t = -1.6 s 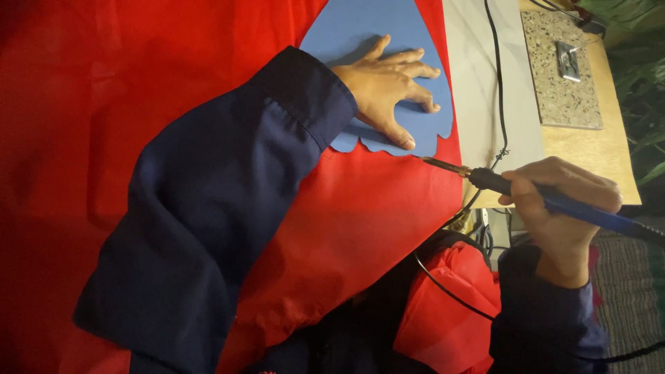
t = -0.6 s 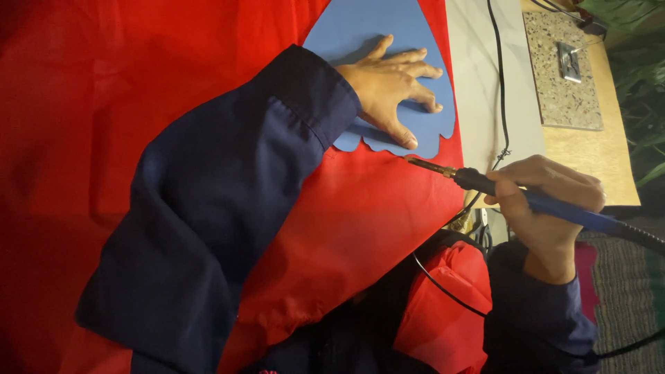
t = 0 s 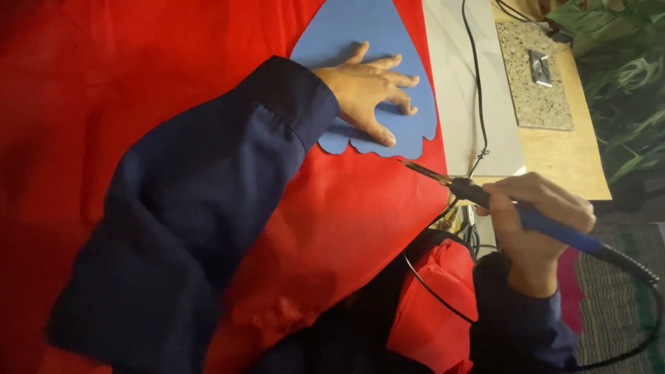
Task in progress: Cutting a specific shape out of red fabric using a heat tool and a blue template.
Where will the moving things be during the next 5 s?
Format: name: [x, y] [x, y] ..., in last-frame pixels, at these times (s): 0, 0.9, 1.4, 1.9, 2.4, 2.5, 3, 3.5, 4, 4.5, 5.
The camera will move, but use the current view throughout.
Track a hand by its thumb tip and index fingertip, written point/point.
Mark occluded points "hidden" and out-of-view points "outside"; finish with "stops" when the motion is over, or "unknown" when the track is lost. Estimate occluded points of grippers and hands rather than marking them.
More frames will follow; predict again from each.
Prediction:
blue-handled soldering iron: [517, 212] [474, 203] [481, 204] [492, 206] [484, 205] [481, 204] [473, 201] [485, 205] [496, 206] [481, 208] [476, 206]
right hand: [494, 182]/[488, 187] [450, 181]/[451, 181] [456, 177]/[455, 183] [468, 178]/[465, 190] [459, 180]/[458, 186] [456, 181]/[455, 183] [451, 177]/[447, 185] [460, 174]/[458, 187] [473, 177]/[471, 186] [458, 182]/[456, 183] [453, 181]/[452, 181]

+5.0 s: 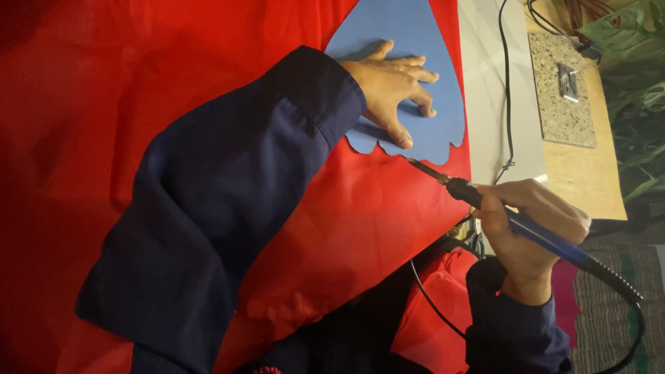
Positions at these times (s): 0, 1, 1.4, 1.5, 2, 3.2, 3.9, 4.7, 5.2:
blue-handled soldering iron: [508, 217] [503, 216] [503, 216] [502, 216] [498, 219] [523, 219] [526, 219] [508, 214] [501, 215]
left hand: [409, 150]/[429, 120] [399, 153]/[424, 119] stops
right hand: [487, 190]/[483, 190] [482, 191]/[477, 189] [481, 189]/[479, 188] [482, 190]/[478, 189] [476, 193]/[473, 193] [498, 185]/[493, 198] [508, 188]/[499, 195] [487, 183]/[483, 194] [478, 189]/[475, 192]

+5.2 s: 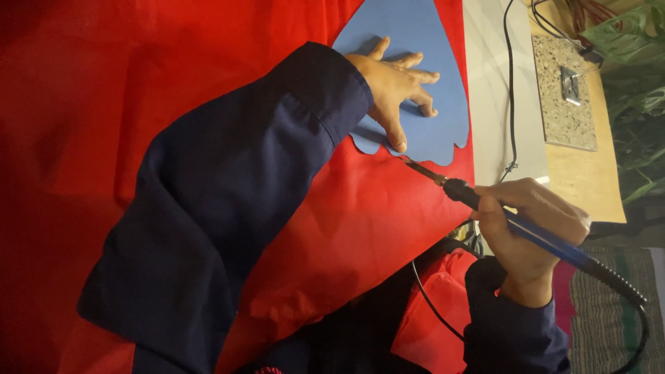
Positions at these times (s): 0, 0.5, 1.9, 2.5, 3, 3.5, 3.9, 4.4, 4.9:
blue-handled soldering iron: [506, 218] [550, 241] [474, 225] [482, 222] [492, 224] [508, 213] [511, 213] [516, 213] [509, 214]
right hand: [484, 192]/[480, 195] [536, 209]/[524, 210] [452, 192]/[450, 195] [459, 188]/[458, 197] [466, 189]/[466, 198] [486, 181]/[479, 196] [489, 181]/[482, 195] [496, 180]/[487, 193] [490, 182]/[482, 190]

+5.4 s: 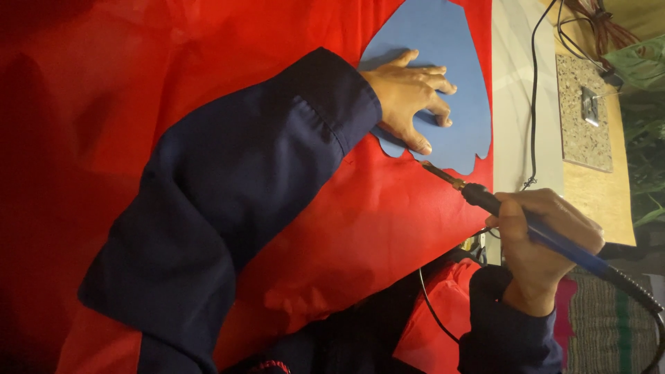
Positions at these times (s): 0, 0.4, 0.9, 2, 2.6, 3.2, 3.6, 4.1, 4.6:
blue-handled soldering iron: [527, 223] [522, 222] [519, 220] [508, 221] [504, 220] [501, 222] [501, 222] [509, 225] [500, 223]
left hand: [429, 156]/[442, 129] [429, 155]/[444, 129] [429, 148]/[445, 128] [430, 146]/[448, 127] [430, 140]/[447, 128] [424, 142]/[440, 125] [408, 148]/[430, 125] [395, 147]/[433, 127] [394, 154]/[433, 125]
right hand: [511, 193]/[499, 204] [506, 191]/[496, 201] [499, 190]/[490, 202] [489, 185]/[485, 197] [486, 185]/[483, 196] [485, 188]/[480, 196] [482, 190]/[481, 196] [492, 190]/[487, 202] [487, 188]/[479, 198]

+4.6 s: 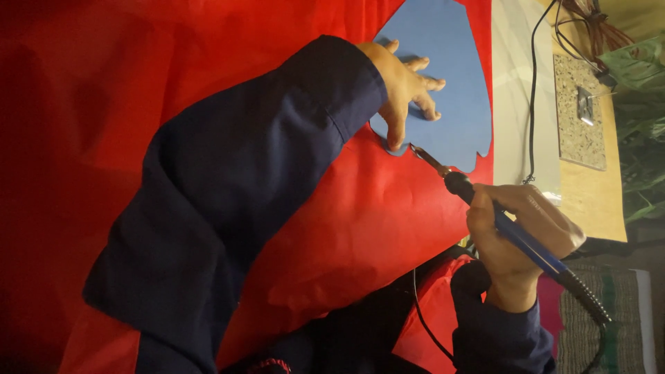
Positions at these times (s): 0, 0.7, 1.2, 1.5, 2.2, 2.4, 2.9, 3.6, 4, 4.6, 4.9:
blue-handled soldering iron: [499, 220] [493, 229] [491, 235] [491, 237] [494, 222] [493, 231] [506, 241] [566, 257] [561, 252] [505, 229] [498, 224]
left hand: [393, 152]/[432, 123] [394, 153]/[431, 123] [395, 153]/[431, 122] [394, 154]/[433, 122] [394, 153]/[431, 122] [395, 152]/[433, 120] [394, 152]/[433, 121] [400, 152]/[441, 122] [398, 153]/[426, 120] [403, 144]/[424, 121] [405, 143]/[425, 121]
right hand: [486, 185]/[478, 195] [477, 189]/[475, 205] [471, 194]/[473, 207] [475, 192]/[473, 211] [476, 187]/[474, 198] [476, 189]/[475, 207] [485, 201]/[486, 211] [553, 224]/[537, 228] [548, 222]/[532, 224] [494, 197]/[482, 209] [482, 197]/[474, 203]

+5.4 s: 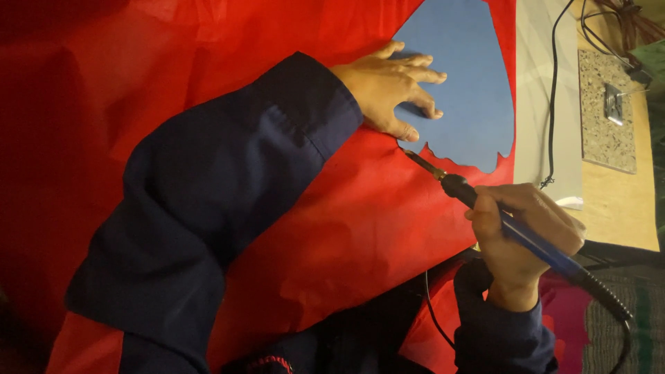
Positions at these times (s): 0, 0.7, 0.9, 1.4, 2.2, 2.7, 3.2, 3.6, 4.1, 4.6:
blue-handled soldering iron: [503, 220] [531, 202] [536, 201] [541, 196] [551, 186] [557, 182] [551, 188] [545, 191] [535, 195] [523, 197]
right hand: [492, 185]/[481, 198] [509, 175]/[499, 186] [512, 171]/[503, 179] [517, 168]/[508, 175] [528, 164]/[515, 168] [535, 160]/[526, 165] [528, 167]/[515, 169] [522, 170]/[510, 170] [512, 164]/[502, 170] [504, 167]/[497, 178]

